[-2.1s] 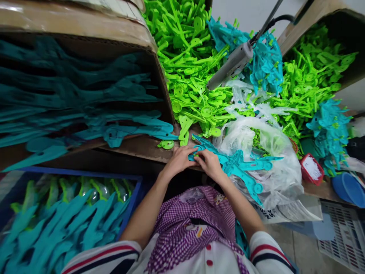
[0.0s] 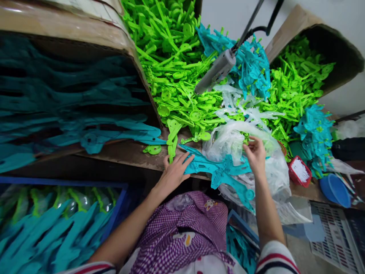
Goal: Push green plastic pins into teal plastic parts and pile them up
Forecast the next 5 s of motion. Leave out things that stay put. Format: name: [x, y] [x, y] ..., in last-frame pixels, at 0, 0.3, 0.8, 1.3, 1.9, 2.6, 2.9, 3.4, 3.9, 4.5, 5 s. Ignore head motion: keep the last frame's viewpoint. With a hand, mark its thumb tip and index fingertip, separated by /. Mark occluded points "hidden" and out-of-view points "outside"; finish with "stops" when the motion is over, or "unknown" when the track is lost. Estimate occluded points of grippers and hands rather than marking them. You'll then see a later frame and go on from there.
long teal plastic part: [222, 170] [226, 169] [224, 169] [224, 169] [224, 167] [220, 171] [222, 171] [218, 169] [220, 164] stops
small green plastic pin: [249, 141] [196, 154] [192, 152] [190, 152] [192, 151] stops
small green plastic pin: hidden hidden hidden hidden hidden hidden hidden [257, 145] [266, 173] [252, 176] [248, 175]
left hand: [188, 170]/[195, 156] [187, 172]/[194, 158] [188, 172]/[193, 157] [188, 172]/[193, 159] [190, 172]/[194, 159] [195, 172]/[193, 157] [198, 171]/[199, 157] [234, 186]/[242, 176] [235, 171]/[240, 162] [232, 169]/[239, 166] [233, 169]/[240, 166]
right hand: [242, 144]/[245, 138] [195, 154]/[192, 150] [193, 154]/[195, 152] [191, 153]/[190, 150] [192, 154]/[192, 154] [251, 148]/[248, 146] [250, 145]/[248, 144] [258, 143]/[255, 142] [271, 172]/[268, 171] [252, 179]/[249, 176] [248, 177]/[245, 175]

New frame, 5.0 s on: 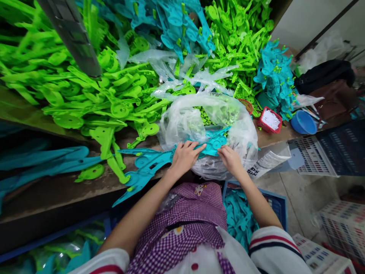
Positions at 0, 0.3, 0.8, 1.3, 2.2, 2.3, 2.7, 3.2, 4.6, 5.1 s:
long teal plastic part: [182, 155] [183, 153] [183, 154] [181, 156] [184, 155] [186, 154] [184, 154] [183, 154] [187, 153] [186, 164]
small green plastic pin: hidden hidden hidden hidden [230, 135] [225, 133] [223, 134] [225, 134] hidden [225, 137]
left hand: [200, 152]/[207, 146] [200, 153]/[207, 147] [200, 153]/[208, 147] [200, 153]/[208, 146] [200, 154]/[207, 147] [201, 154]/[208, 147] [200, 154]/[207, 147] [201, 154]/[208, 147] [200, 157]/[206, 144] [188, 170]/[201, 156]
right hand: [219, 153]/[216, 152] [218, 157]/[215, 154] [217, 156]/[214, 155] [203, 120]/[202, 121] [230, 137]/[229, 134] [226, 134]/[225, 134] [223, 134]/[223, 137] [224, 134]/[224, 136] [223, 146]/[221, 129] [225, 152]/[216, 136]

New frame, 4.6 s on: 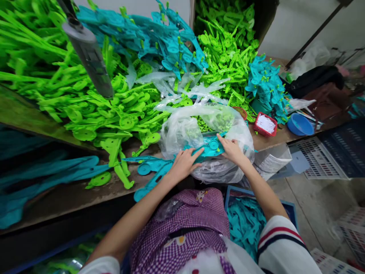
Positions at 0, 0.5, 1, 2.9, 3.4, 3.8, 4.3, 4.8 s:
long teal plastic part: [185, 158] [182, 165] [220, 137] [229, 113] [151, 2] [137, 13] [144, 22] [144, 22]
left hand: [199, 162]/[203, 149] [186, 173]/[198, 159] [197, 198]/[220, 191] [166, 152]/[162, 139] [169, 169]/[172, 159] [169, 170]/[173, 159] [168, 170]/[172, 161] [140, 158]/[135, 150]
right hand: [221, 151]/[217, 135] [221, 155]/[211, 140] [257, 150]/[257, 136] [261, 148]/[257, 139] [179, 23]/[174, 7] [148, 35]/[141, 27] [152, 58]/[149, 49] [207, 160]/[205, 157]

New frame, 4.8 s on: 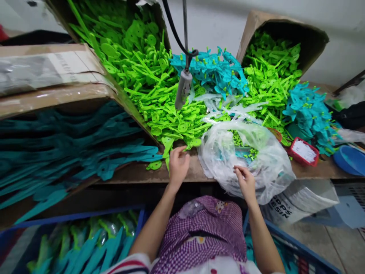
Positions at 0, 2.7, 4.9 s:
right hand: [238, 172]/[235, 168] outside outside

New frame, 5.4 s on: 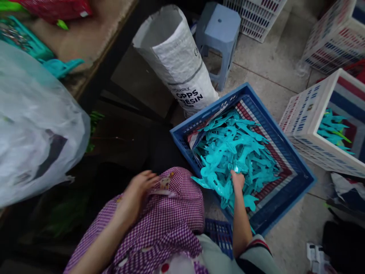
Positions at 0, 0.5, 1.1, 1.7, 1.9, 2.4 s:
bunch of teal plastic parts: [231, 174] [221, 202] outside hidden hidden hidden
left hand: [148, 175]/[151, 169] [191, 203]/[198, 179] outside outside outside outside
right hand: [233, 171]/[234, 174] [224, 196]/[226, 198] [50, 185]/[111, 160] outside unknown

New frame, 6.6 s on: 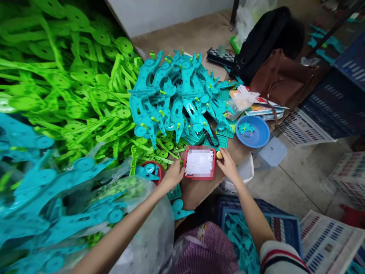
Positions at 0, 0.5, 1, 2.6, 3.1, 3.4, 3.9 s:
small red basket of white pieces: [200, 163] [200, 171] stops
small jar with yellow lid: [220, 155] [233, 148] stops
green tray of screws: [197, 139] [197, 139] [197, 139] [186, 133] [181, 138] [180, 140] [177, 137]
left hand: [184, 169]/[183, 159] [187, 182]/[183, 170] [174, 137]/[170, 131] [183, 130]/[183, 132] unknown
right hand: [219, 162]/[220, 150] [230, 151]/[233, 141] [205, 127]/[207, 121] [194, 124]/[194, 123] [184, 134]/[184, 130] [189, 130]/[188, 131] [208, 123]/[210, 123]

